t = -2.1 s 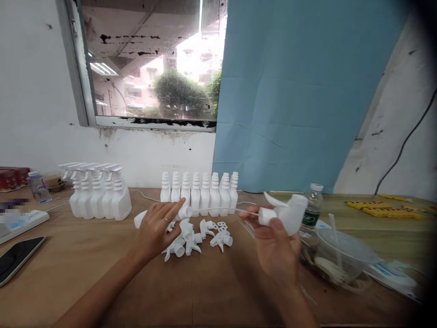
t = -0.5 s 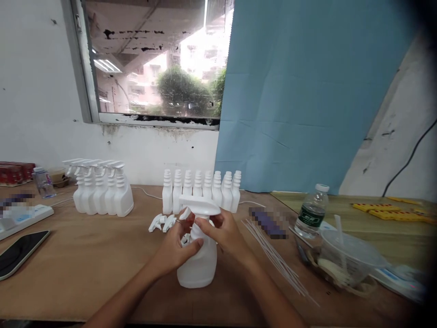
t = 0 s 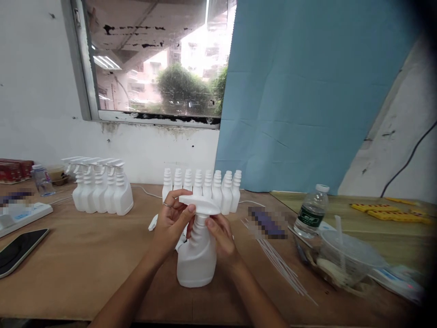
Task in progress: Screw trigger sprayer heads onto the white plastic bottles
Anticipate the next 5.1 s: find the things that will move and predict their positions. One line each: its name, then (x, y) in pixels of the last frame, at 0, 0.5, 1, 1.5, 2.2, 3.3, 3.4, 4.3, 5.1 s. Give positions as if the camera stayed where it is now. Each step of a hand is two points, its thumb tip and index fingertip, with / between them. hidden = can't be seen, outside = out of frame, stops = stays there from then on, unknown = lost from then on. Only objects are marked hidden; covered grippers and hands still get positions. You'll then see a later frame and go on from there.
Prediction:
white plastic bottle: (197, 260) (193, 251) (192, 255) (191, 257) (194, 256) (135, 196) stops
white trigger sprayer head: (200, 206) (196, 202) (194, 202) (193, 203) (197, 203) (134, 166) stops
white trigger sprayer head: (173, 245) (173, 245) (173, 245) (173, 245) (173, 245) (173, 245) (173, 245) (175, 244) (174, 259)
left hand: (193, 206)/(189, 196) (191, 204)/(187, 197) (188, 206)/(183, 197) (173, 219)/(174, 193) (182, 258)/(186, 237) (133, 201)/(128, 197) (133, 201)/(126, 196) (172, 260)/(182, 246) (168, 266)/(167, 268)
right hand: (203, 218)/(197, 215) (195, 215)/(194, 202) (195, 215)/(195, 203) (191, 214)/(194, 208) (190, 222)/(187, 216) (232, 241)/(228, 241) (231, 244)/(227, 243) (235, 226)/(225, 227) (227, 225)/(223, 228)

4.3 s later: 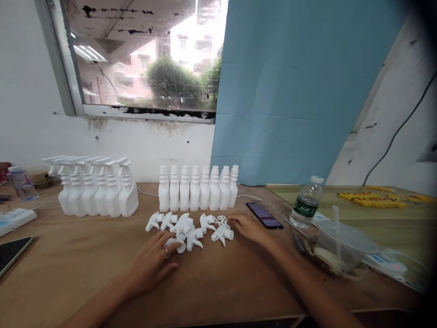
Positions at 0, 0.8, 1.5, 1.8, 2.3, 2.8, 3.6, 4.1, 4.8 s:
white trigger sprayer head: (175, 244) (174, 260) (188, 269) (186, 270) (190, 267) stops
small white gasket ring: hidden (221, 218) (191, 260) (189, 265) (191, 259) hidden hidden hidden hidden
left hand: (173, 261)/(183, 246) (169, 267)/(168, 270) (182, 273)/(189, 267) (181, 275)/(188, 261) (185, 277)/(194, 262) (187, 276)/(198, 263) (184, 276)/(193, 270) (184, 277)/(189, 271) (183, 279)/(187, 254)
right hand: (235, 221)/(225, 223) (226, 221)/(223, 224) (201, 272)/(188, 270) (200, 279)/(189, 278) (200, 276)/(191, 268) (198, 275)/(190, 267) (218, 254)/(211, 246) (267, 242)/(270, 249) (270, 220)/(268, 224)

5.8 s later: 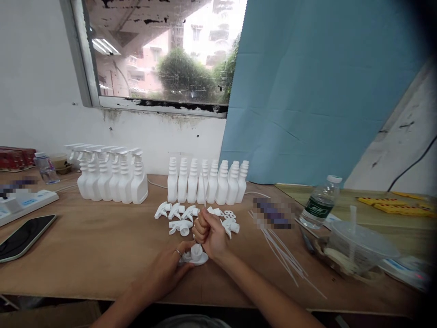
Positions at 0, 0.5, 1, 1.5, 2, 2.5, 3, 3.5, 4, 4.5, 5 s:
white plastic bottle: (173, 181) (173, 181) (173, 181) (173, 181) (173, 182) (166, 177) (161, 196) (165, 199) (170, 206) (206, 249) (203, 248)
white trigger sprayer head: (195, 255) (196, 256) (193, 259) (207, 276) (218, 267) (223, 266) (378, 231) (367, 216) (313, 207) (215, 196) (203, 190)
thin translucent dip tube: (203, 199) (201, 206) (188, 212) (208, 217) (250, 238) (256, 226) (265, 210) (258, 212) (248, 214) hidden hidden
left hand: (190, 264)/(195, 247) (189, 264)/(193, 249) (190, 264)/(192, 254) (178, 224)/(180, 212) (175, 170)/(168, 164) (168, 170)/(165, 161) (170, 200)/(180, 187) (177, 205)/(188, 194) (181, 211)/(194, 198) (212, 233)/(218, 214) (179, 186)/(178, 190)
right hand: (204, 208)/(210, 228) (202, 213)/(206, 233) (193, 220)/(198, 240) (206, 217)/(211, 236) (247, 241)/(248, 252) (239, 272)/(218, 253) (383, 236)/(335, 205) (344, 221)/(326, 211) (305, 217)/(294, 201) (210, 207)/(206, 202) (200, 204)/(194, 206)

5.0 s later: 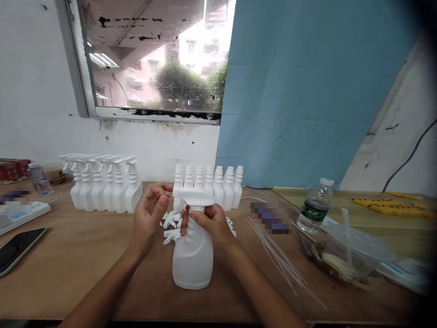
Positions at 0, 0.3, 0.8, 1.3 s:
left hand: (168, 194)/(169, 198) (193, 196)/(189, 188) (191, 197)/(185, 192) (190, 199)/(183, 192)
right hand: (190, 212)/(186, 214) (199, 211)/(190, 204) (189, 213)/(193, 198) (189, 214)/(187, 204)

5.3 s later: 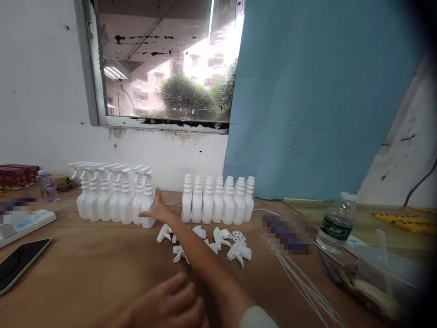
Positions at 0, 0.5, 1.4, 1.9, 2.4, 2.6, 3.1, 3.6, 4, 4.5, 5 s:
white trigger sprayer head: (165, 233) (168, 233) (199, 297) (203, 294) (193, 295) (198, 297) (202, 295) (207, 296) stops
small white gasket ring: hidden hidden (239, 236) (237, 237) (202, 290) (206, 289) hidden hidden hidden hidden hidden
left hand: (193, 310)/(203, 310) (171, 237)/(177, 228) (206, 308)/(205, 293) (204, 309)/(204, 287) (203, 307)/(202, 286) (204, 308)/(205, 298) (204, 311)/(205, 305) (202, 311)/(205, 306) (202, 309)/(200, 311) (201, 318)/(208, 304) (202, 318)/(207, 302)
right hand: (140, 220)/(157, 187) (221, 222)/(220, 228) (246, 238)/(239, 232) (245, 243)/(237, 246) (218, 313)/(200, 298) (218, 308)/(204, 298) (215, 306)/(203, 303) (219, 308)/(210, 279) (280, 268)/(287, 266) (286, 259)/(288, 272) (251, 239)/(243, 236)

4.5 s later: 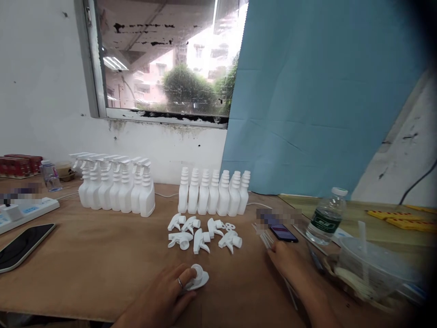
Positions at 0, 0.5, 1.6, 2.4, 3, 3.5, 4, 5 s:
white plastic bottle: (184, 191) (184, 191) (184, 191) (184, 191) (184, 191) (184, 191) (184, 191) (175, 196)
white trigger sprayer head: (197, 277) (197, 278) (194, 280) (190, 280) (213, 276) (216, 264) (247, 241) (325, 222)
thin translucent dip tube: hidden (236, 231) (221, 220) (197, 229) hidden hidden hidden (241, 206)
left hand: (190, 294)/(197, 282) (190, 294)/(196, 281) (189, 292)/(194, 273) (193, 292)/(196, 277) unknown
right hand: (273, 248)/(274, 259) (237, 226)/(232, 224) (207, 238)/(211, 257) (195, 239)/(199, 259) (219, 265)/(205, 251) (217, 271)/(211, 245) (239, 246)/(238, 229) (302, 224)/(295, 213)

